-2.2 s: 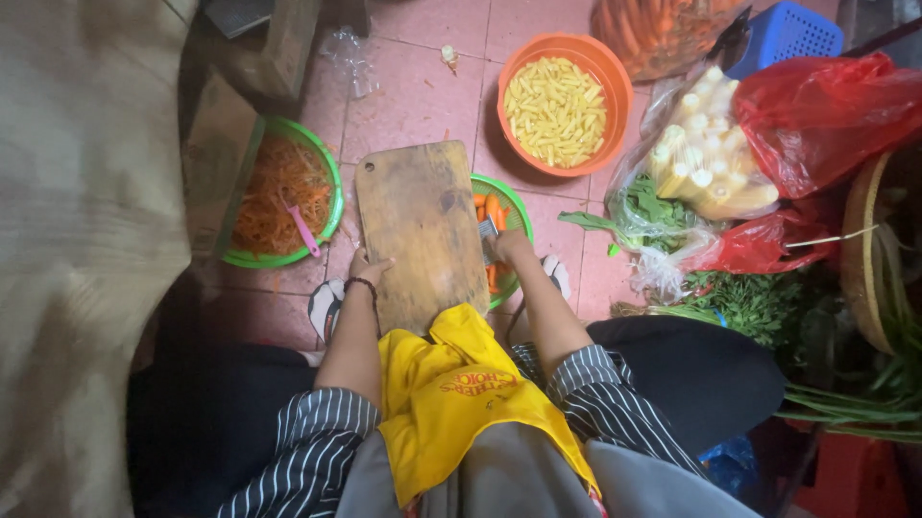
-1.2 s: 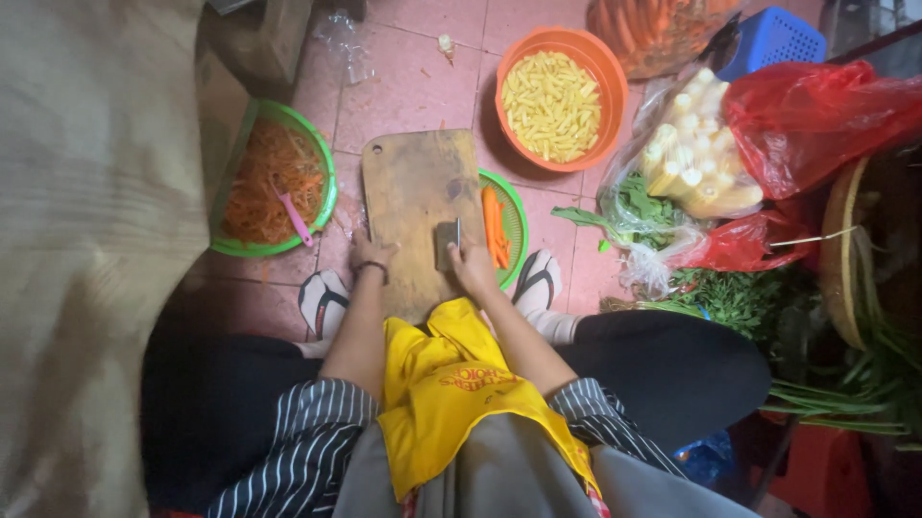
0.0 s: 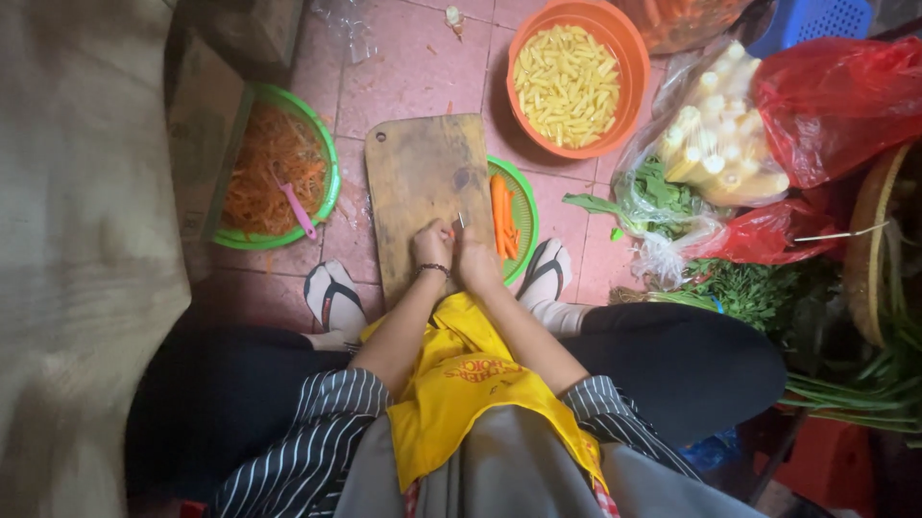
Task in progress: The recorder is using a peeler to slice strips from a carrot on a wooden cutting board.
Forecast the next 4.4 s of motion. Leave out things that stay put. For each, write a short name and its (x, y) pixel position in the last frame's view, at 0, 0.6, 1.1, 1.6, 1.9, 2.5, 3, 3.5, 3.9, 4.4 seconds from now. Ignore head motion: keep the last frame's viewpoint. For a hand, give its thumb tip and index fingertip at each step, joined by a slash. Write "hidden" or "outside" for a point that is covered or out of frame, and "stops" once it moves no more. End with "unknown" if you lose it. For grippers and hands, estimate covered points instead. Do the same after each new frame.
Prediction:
wide-bladed knife: (460, 224) (461, 231) (464, 225) (470, 226) (469, 227) (474, 227) (500, 238) (478, 236) (493, 226) (485, 227)
short carrot piece: (445, 233) (452, 239) (455, 236) (461, 240) (462, 231) (467, 230) (484, 233) (465, 235) (457, 227) (470, 235)
left hand: (447, 235)/(449, 234) (447, 238)/(451, 236) (454, 237)/(453, 228) (449, 235)/(451, 232) (451, 231)/(453, 233) (453, 233)/(453, 235) (483, 240)/(478, 223) (443, 216)/(439, 199) (451, 232)/(452, 219) (467, 238)/(467, 233)
right hand: (457, 241)/(466, 236) (463, 241)/(469, 238) (463, 245)/(471, 241) (474, 243)/(479, 238) (472, 248)/(479, 240) (471, 234)/(481, 229) (496, 247)/(508, 249) (480, 249)/(487, 245) (496, 237)/(500, 233) (485, 240)/(494, 234)

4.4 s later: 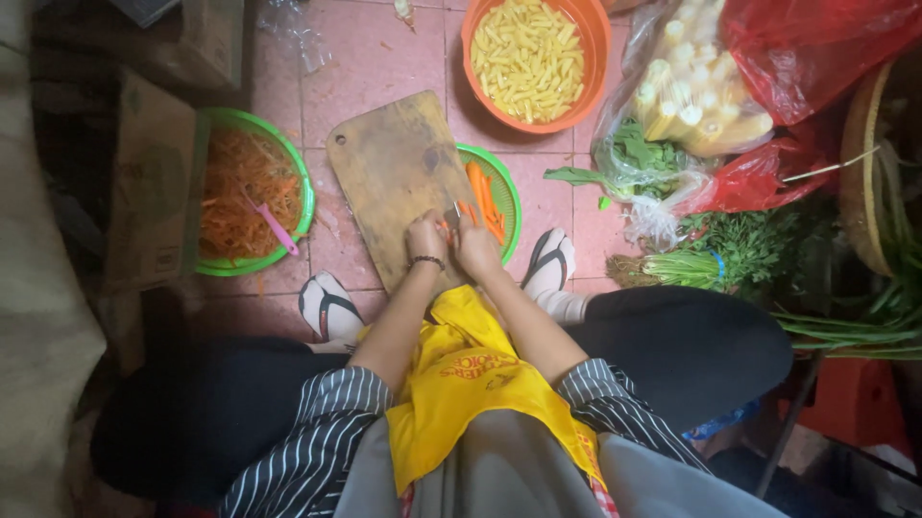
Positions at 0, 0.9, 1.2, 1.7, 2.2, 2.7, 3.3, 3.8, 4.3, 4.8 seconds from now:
wooden cutting board: (403, 189) (403, 189) (403, 189) (403, 189) (391, 213) (403, 210) (433, 211) stops
wide-bladed knife: (454, 216) (449, 221) (447, 222) (448, 224) (502, 216) (483, 224) (440, 258) (486, 223) (474, 212) (475, 212)
long peeled carrot: hidden hidden hidden hidden hidden (481, 192) (441, 222) (421, 242) stops
left hand: (441, 229)/(441, 224) (438, 225)/(438, 225) (439, 223)/(438, 224) (389, 226)/(335, 212) (375, 242)/(327, 214) (384, 242)/(340, 217) (421, 220)/(402, 201) (453, 242)/(458, 219) (455, 240)/(468, 223) (451, 228)/(457, 218)
right hand: (455, 229)/(464, 222) (453, 230)/(456, 220) (449, 226)/(452, 203) (455, 233)/(465, 226) (502, 224)/(513, 223) (485, 232)/(491, 229) (450, 262)/(459, 262) (496, 238)/(497, 231) (480, 230)/(484, 224) (480, 228)/(486, 221)

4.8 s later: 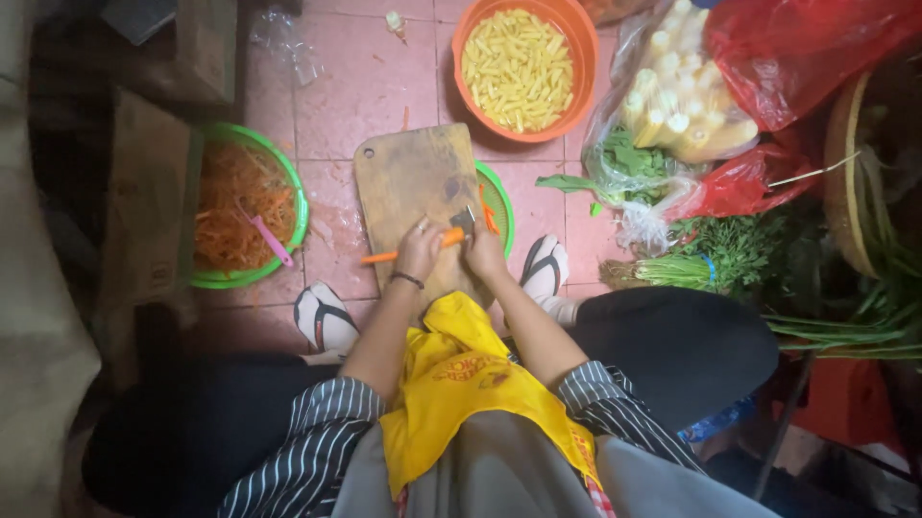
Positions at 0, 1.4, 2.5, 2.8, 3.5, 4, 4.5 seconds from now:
wide-bladed knife: (464, 220) (477, 210) (444, 227) (462, 232) (402, 246) (496, 217) (466, 229)
long peeled carrot: (416, 249) (422, 230) (412, 265) (432, 255) (392, 210) (423, 252) (426, 255)
left hand: (440, 236)/(447, 226) (435, 232)/(423, 195) (441, 250)/(443, 237) (431, 235)/(430, 219) (399, 201)/(380, 180) (396, 248)/(384, 238) (395, 254)/(383, 262)
right hand: (469, 236)/(475, 229) (481, 224)/(487, 216) (454, 243)/(453, 231) (473, 223)/(460, 204) (406, 244)/(413, 228) (496, 226)/(503, 222) (475, 245)/(468, 233)

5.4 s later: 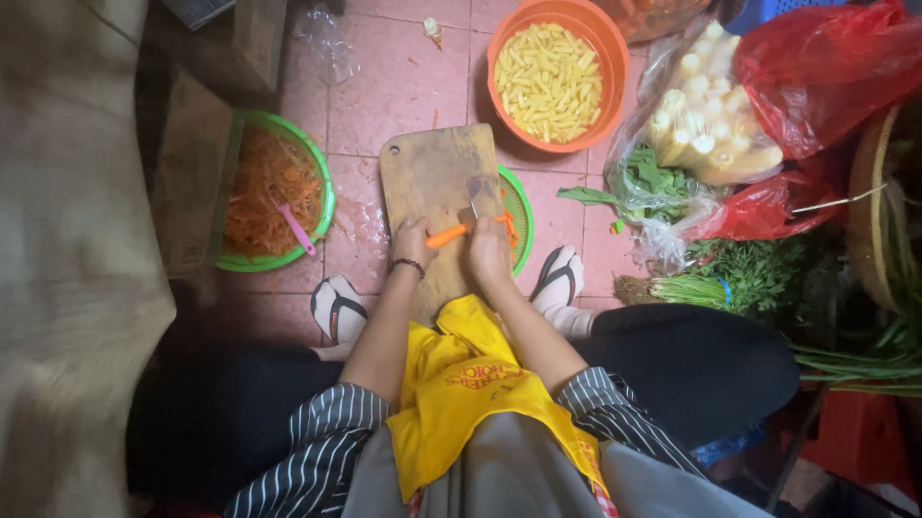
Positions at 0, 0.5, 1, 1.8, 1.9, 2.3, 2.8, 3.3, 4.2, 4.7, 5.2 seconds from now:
wide-bladed knife: (470, 214) (466, 203) (476, 203) (452, 226) (485, 191) (482, 233) (477, 233) (464, 235) (469, 238) stops
long peeled carrot: (455, 233) (456, 215) (453, 217) (456, 227) (458, 226) (460, 214) stops
small carrot segment: hidden hidden hidden (502, 207) (502, 207) (502, 207) (463, 241) (464, 240) (459, 243) stops
left hand: (434, 246)/(429, 233) (442, 242)/(435, 231) (435, 240)/(436, 225) (445, 248)/(440, 228) (453, 253)/(439, 225) (460, 227)/(437, 208) (455, 251)/(454, 241) (460, 248)/(462, 242) (459, 246)/(460, 244) (459, 244)/(460, 246) (455, 243)/(452, 242)
right hand: (478, 230)/(481, 229) (474, 218)/(476, 213) (482, 214)/(479, 218) (459, 227)/(465, 225) (476, 221)/(483, 218) (484, 241)/(495, 226) (483, 245)/(484, 231) (477, 254)/(478, 244) (468, 249)/(478, 243) stops

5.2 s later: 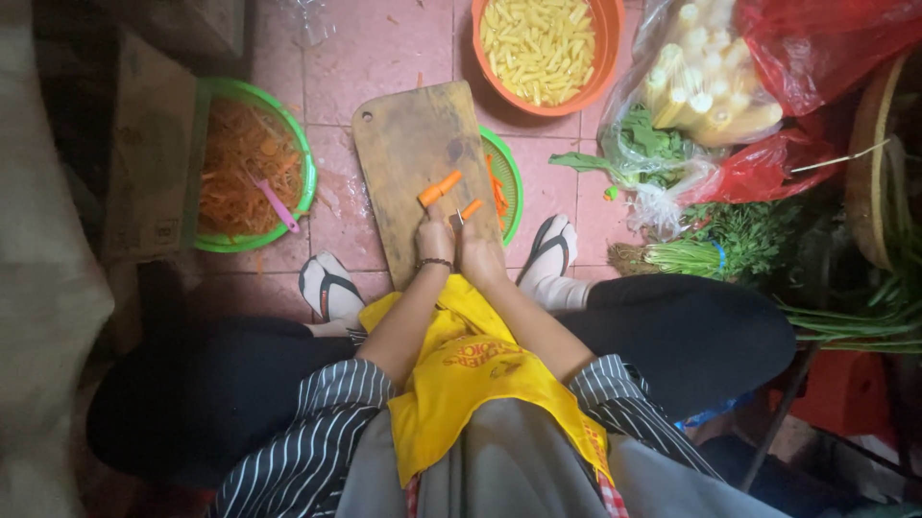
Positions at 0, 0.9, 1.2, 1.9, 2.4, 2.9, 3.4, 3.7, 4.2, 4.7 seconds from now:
wide-bladed knife: (457, 220) (485, 213) (487, 208) (467, 202) (455, 205) (461, 200) (497, 199) (455, 224) (467, 193) (470, 194)
small carrot segment: (447, 223) (464, 219) (461, 216) (455, 209) (449, 210) (450, 214) (467, 183) (461, 210) (456, 203) (455, 204)
left hand: (445, 219)/(442, 218) (468, 223)/(459, 200) (464, 206)/(460, 200) (446, 210)/(448, 202) (450, 204)/(448, 207) (446, 209)/(441, 208) (473, 196)/(475, 182) (450, 178)/(455, 164) (452, 210)/(453, 197) (463, 207)/(459, 204)
right hand: (458, 232)/(463, 216) (483, 222)/(496, 224) (482, 225)/(496, 219) (468, 215)/(477, 207) (465, 217)/(466, 208) (462, 215)/(472, 209) (496, 207)/(506, 206) (461, 236)/(466, 225) (472, 208)/(478, 203) (471, 211)/(480, 198)

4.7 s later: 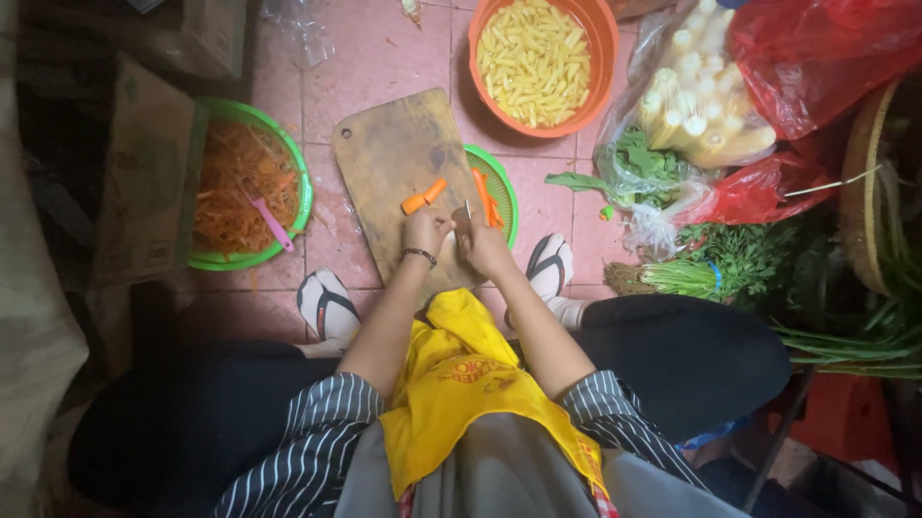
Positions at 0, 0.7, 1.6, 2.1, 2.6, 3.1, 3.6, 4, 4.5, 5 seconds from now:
wide-bladed knife: (462, 216) (453, 217) (466, 212) (446, 215) (445, 215) (496, 203) (446, 230) (469, 213) stops
small carrot segment: (448, 224) (445, 221) (442, 222) (437, 226) (438, 224) (457, 220) (435, 197) (448, 225) (454, 218) (456, 217)
left hand: (456, 227)/(452, 224) (448, 222)/(447, 223) (443, 221)/(443, 225) (440, 228)/(435, 220) (437, 220)/(435, 215) (458, 228)/(452, 207) (434, 191)/(430, 188) (442, 223)/(443, 216) (454, 218)/(453, 215) (455, 218)/(455, 217)
right hand: (463, 232)/(472, 219) (471, 239)/(471, 229) (468, 226)/(477, 222) (455, 234)/(459, 229) (450, 226)/(456, 219) (492, 216)/(502, 209) (450, 236)/(458, 210) (471, 224)/(478, 225) (464, 222)/(474, 219) (464, 217)/(471, 203)

